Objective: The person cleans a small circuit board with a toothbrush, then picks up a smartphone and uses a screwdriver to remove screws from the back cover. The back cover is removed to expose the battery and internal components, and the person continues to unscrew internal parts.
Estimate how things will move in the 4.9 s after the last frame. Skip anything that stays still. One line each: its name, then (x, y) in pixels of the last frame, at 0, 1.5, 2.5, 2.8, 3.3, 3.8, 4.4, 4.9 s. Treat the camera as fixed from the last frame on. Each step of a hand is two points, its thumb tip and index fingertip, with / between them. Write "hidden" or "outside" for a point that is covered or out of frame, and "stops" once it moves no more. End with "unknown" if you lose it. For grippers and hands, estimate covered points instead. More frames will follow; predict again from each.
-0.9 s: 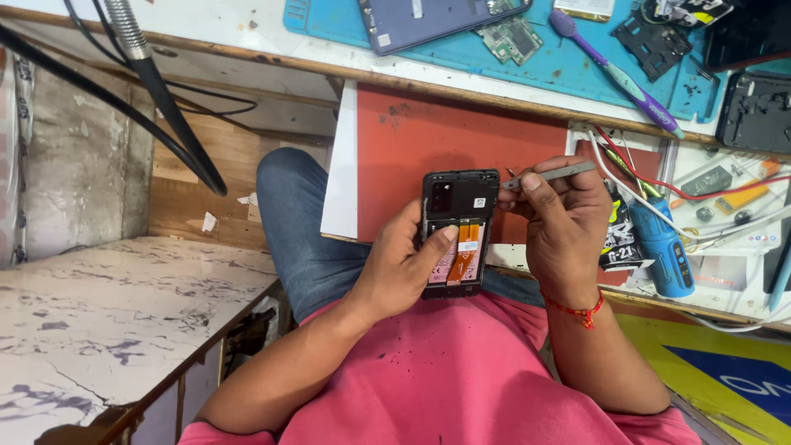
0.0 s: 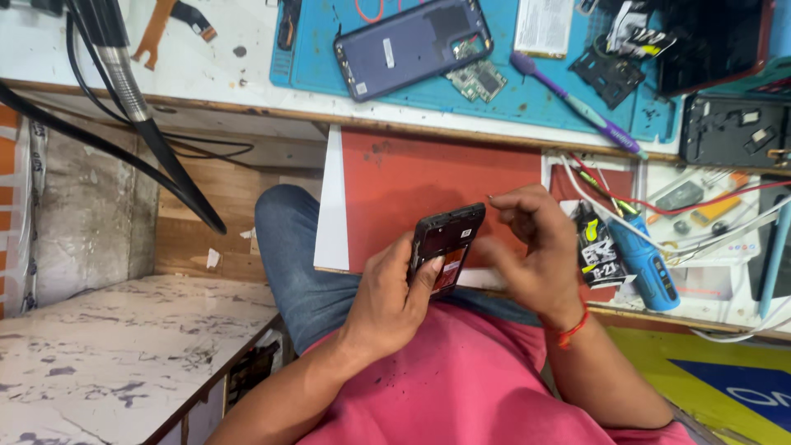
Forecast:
opened smartphone with exposed battery: (445, 252) (425, 240) (427, 243) (429, 245) (423, 235) (429, 237) (428, 243) (433, 246)
black motherboard cover with camera window: (450, 229) (502, 95) (503, 81) stops
left hand: (435, 257)/(434, 244) (419, 229)/(428, 215) (424, 238)/(428, 226) (426, 240)/(430, 228) (419, 229)/(423, 215) (424, 232)/(424, 223) (425, 239)/(425, 226) (432, 243)/(431, 229)
right hand: (488, 238)/(502, 209) (504, 102)/(524, 74) (460, 227)/(454, 213) (457, 230)/(459, 214) (484, 203)/(507, 186) (449, 226)/(451, 215) (456, 232)/(451, 218) (456, 232)/(461, 215)

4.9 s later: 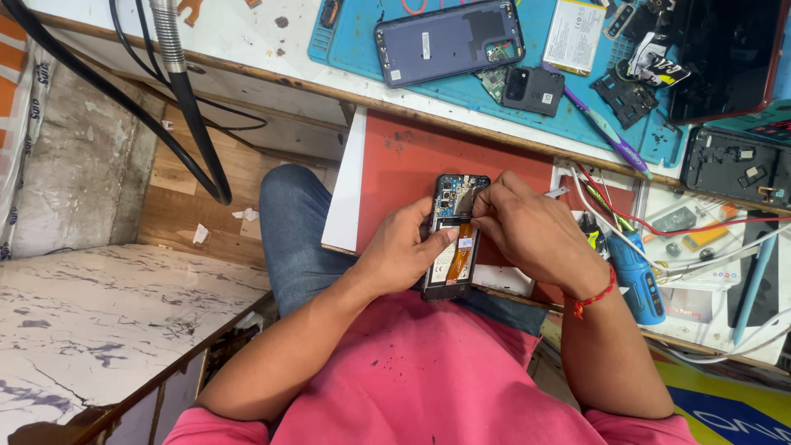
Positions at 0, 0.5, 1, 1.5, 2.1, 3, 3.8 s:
opened smartphone with exposed battery: (455, 236) (457, 233) (461, 234) (462, 231) (462, 234) (445, 195) (416, 189)
yellow and black screwdriver: (536, 237) (536, 237) (536, 237) (536, 237) (536, 237) (536, 237) (558, 210)
left hand: (455, 232)/(454, 220) (456, 227)/(454, 217) (459, 229)/(457, 215) (458, 227)/(457, 215) (464, 231)/(459, 221) (454, 210)/(456, 155) (347, 165)/(428, 160)
right hand: (480, 225)/(487, 209) (477, 225)/(474, 210) (484, 229)/(491, 217) (481, 229)/(480, 212) (482, 228)/(487, 213) (449, 245)/(481, 187) (574, 253)/(598, 245)

